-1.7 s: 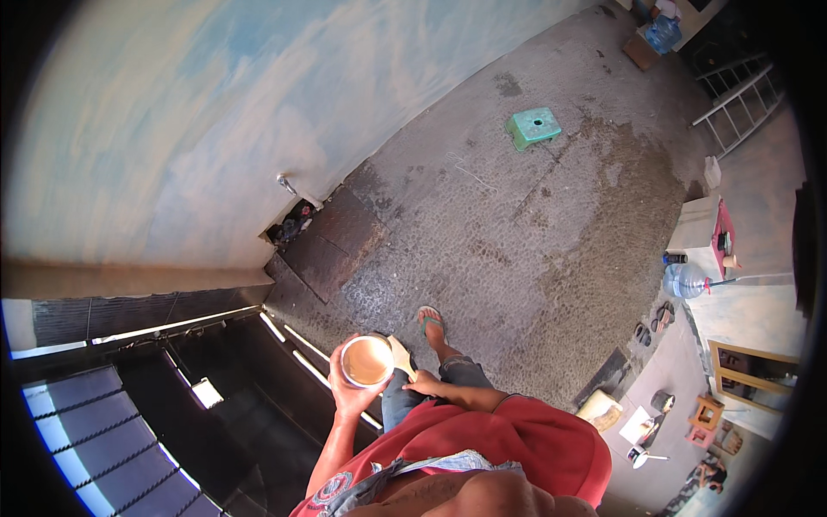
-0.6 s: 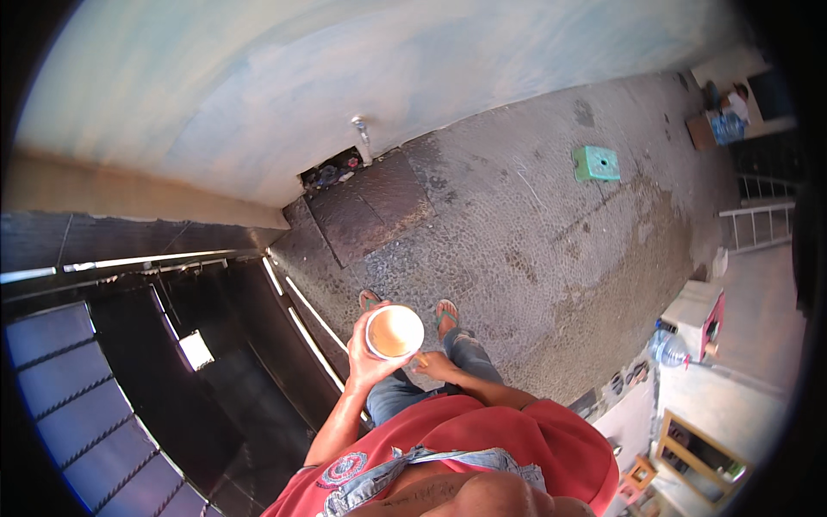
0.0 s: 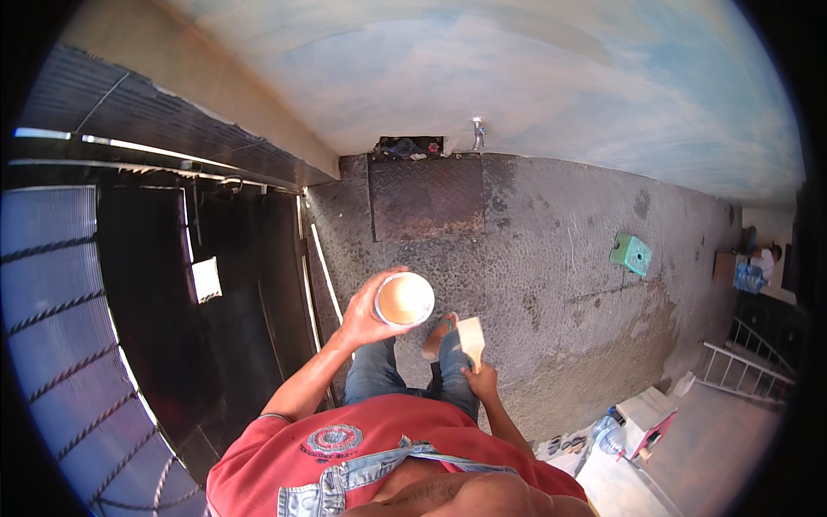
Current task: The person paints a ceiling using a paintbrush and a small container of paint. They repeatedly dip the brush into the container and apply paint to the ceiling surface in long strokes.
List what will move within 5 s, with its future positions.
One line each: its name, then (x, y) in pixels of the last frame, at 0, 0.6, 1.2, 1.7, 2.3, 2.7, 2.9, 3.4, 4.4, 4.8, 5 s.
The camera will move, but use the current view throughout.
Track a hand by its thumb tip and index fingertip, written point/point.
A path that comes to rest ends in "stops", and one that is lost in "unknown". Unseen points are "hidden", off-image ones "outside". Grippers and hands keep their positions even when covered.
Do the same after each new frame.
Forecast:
clear plastic cup of paint: (404, 300) (387, 254) (364, 226) (359, 213) (321, 177) (297, 154) (289, 147) (286, 140) (289, 138) (303, 147) (332, 163)
paintbrush with orange-tipped handle: (474, 352) (470, 307) (424, 226) (416, 205) (421, 198) (419, 204) (423, 205) (430, 198) (432, 194) (430, 159) (402, 158)
left hand: (412, 327)/(399, 272) (406, 272)/(377, 231) (380, 236)/(353, 213) (373, 221)/(347, 200) (334, 183)/(308, 162) (309, 161)/(284, 139) (301, 153)/(278, 131) (295, 147)/(276, 122) (299, 145)/(277, 119) (316, 155)/(293, 129) (344, 174)/(320, 147)
right hand: (461, 371)/(474, 372) (458, 323)/(466, 327) (433, 237)/(431, 243) (427, 215)/(426, 212) (431, 205)/(431, 203) (429, 208)/(427, 204) (438, 208)/(435, 206) (446, 196)/(442, 196) (452, 191)/(446, 191) (454, 161)/(448, 155) (424, 153)/(415, 147)

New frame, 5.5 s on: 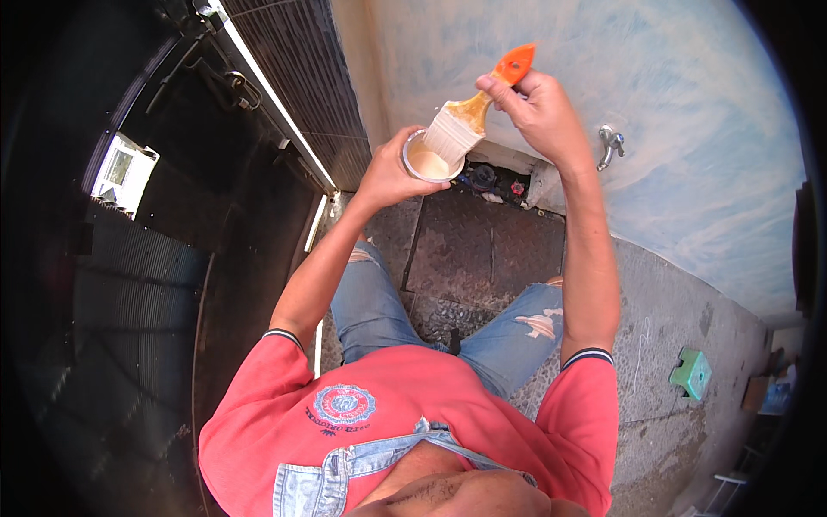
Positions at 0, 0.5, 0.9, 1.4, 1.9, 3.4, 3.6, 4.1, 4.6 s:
clear plastic cup of paint: (432, 158) (442, 173) (442, 175) (431, 158) (407, 113) (412, 124) (415, 125) (408, 99) (399, 75)
paintbrush with orange-tipped handle: (476, 107) (449, 145) (463, 142) (490, 133) (484, 108) (475, 107) (483, 108) (488, 92) (480, 3)
left hand: (444, 183)/(426, 130) (456, 197)/(436, 147) (456, 201)/(436, 148) (452, 184)/(430, 135) (434, 133)/(401, 90) (431, 149)/(406, 99) (432, 149)/(409, 101) (431, 119)/(400, 78) (421, 92)/(384, 57)
right hand: (479, 83)/(486, 96) (442, 128)/(458, 135) (467, 116)/(476, 132) (522, 106)/(510, 124) (525, 95)/(511, 108) (516, 84)/(498, 91) (522, 85)/(504, 93) (530, 83)/(512, 90) (529, 8)/(514, 13)

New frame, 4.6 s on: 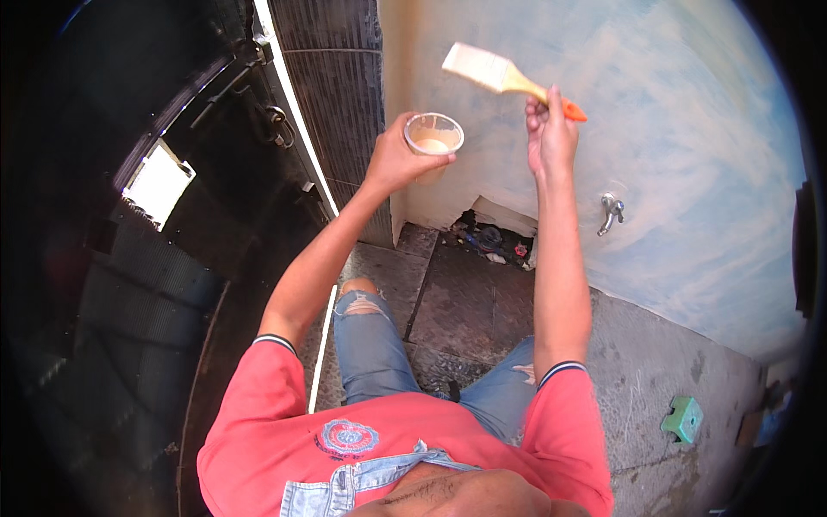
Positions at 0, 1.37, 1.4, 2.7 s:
clear plastic cup of paint: (433, 140) (416, 254) (415, 255) (415, 269)
paintbrush with orange-tipped handle: (512, 79) (671, 55) (676, 60) (671, 32)
left hand: (452, 159)/(420, 120) (432, 276)/(408, 232) (431, 276)/(408, 232) (432, 292)/(410, 246)
right hand: (554, 88)/(540, 90) (690, 67)/(688, 67) (694, 72)/(692, 72) (694, 45)/(690, 48)

